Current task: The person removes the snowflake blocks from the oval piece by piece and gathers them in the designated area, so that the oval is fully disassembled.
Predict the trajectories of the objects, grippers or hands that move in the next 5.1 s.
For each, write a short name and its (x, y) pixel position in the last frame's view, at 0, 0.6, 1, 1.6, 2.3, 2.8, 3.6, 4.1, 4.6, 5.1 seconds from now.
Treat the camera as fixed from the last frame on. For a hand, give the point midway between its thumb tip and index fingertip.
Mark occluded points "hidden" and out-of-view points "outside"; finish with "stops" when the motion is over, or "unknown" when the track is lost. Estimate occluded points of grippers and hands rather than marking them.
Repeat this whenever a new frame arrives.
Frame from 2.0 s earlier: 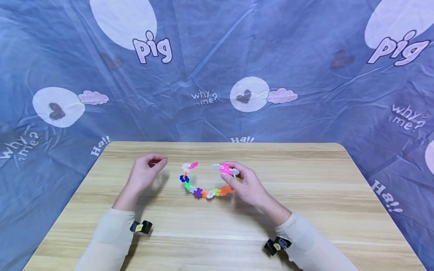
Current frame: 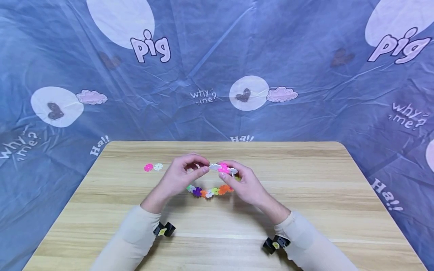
white snowflake block: (214, 166) (213, 167) (211, 167) (209, 164) (207, 163) (206, 162) (189, 155) (176, 151) (171, 153) (169, 156)
pink snowflake block: (224, 169) (222, 168) (221, 169) (218, 165) stops
white snowflake block: (233, 172) (232, 171) (230, 171) (227, 167) stops
left hand: (212, 169) (218, 170) (220, 170) (216, 166) (215, 166) (213, 165) (193, 155) (177, 149) (171, 153) (169, 154)

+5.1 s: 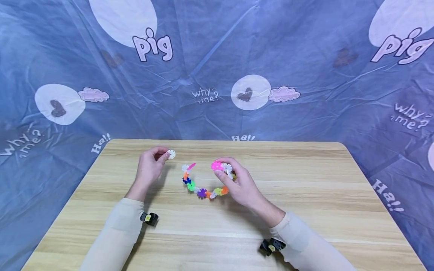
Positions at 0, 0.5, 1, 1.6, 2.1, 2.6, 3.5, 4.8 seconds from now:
white snowflake block: (171, 154) (170, 159) (170, 161) (169, 163) stops
pink snowflake block: (216, 166) (216, 166) (216, 166) (215, 167) (215, 168) (215, 167) (214, 169) (207, 167)
white snowflake block: (227, 167) (226, 167) (225, 168) (225, 168) (225, 169) (224, 170) (224, 171) (215, 166)
left hand: (171, 153) (169, 158) (169, 161) (169, 162) (169, 159) (183, 160) (211, 169) (212, 166)

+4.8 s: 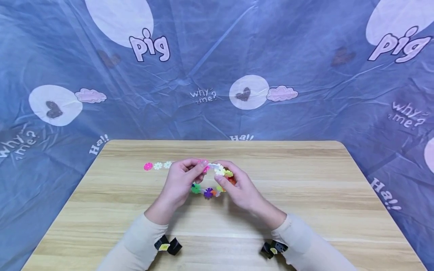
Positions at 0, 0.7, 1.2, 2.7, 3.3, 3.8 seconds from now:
pink snowflake block: (205, 167) (202, 167) (198, 167) (179, 162) (166, 165) (156, 166)
left hand: (210, 166) (206, 167) (204, 168) (180, 161) (167, 163) (155, 165)

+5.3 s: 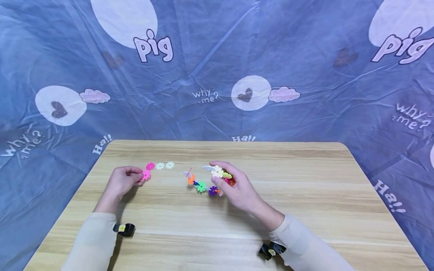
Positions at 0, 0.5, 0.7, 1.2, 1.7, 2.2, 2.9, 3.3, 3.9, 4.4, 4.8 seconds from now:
left hand: (143, 175) (143, 176) (143, 177) (147, 169) (161, 165) (175, 165) (193, 169) (202, 172) (204, 171) (205, 168) (208, 168)

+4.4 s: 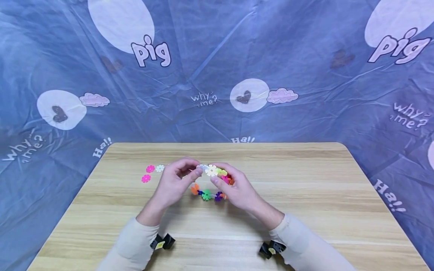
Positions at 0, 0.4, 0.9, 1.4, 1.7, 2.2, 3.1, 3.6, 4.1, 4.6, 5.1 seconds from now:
white snowflake block: (202, 168) (201, 169) (200, 169) (199, 166) (196, 167) (187, 167) (167, 167) (161, 169) (157, 172) (156, 176) (156, 177)
left hand: (204, 171) (207, 170) (207, 171) (204, 169) (200, 167) (189, 165) (168, 165) (159, 169) (155, 172) stops

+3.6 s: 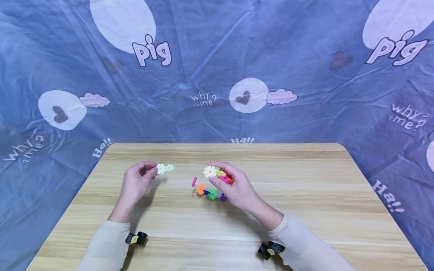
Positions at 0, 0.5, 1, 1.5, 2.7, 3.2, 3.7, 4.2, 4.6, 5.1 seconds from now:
white snowflake block: (161, 169) (157, 172) (156, 176) stops
left hand: (158, 169) (155, 172) (155, 175) (155, 176) (163, 169) (176, 170) (185, 171) (196, 174) (203, 177) (201, 175)

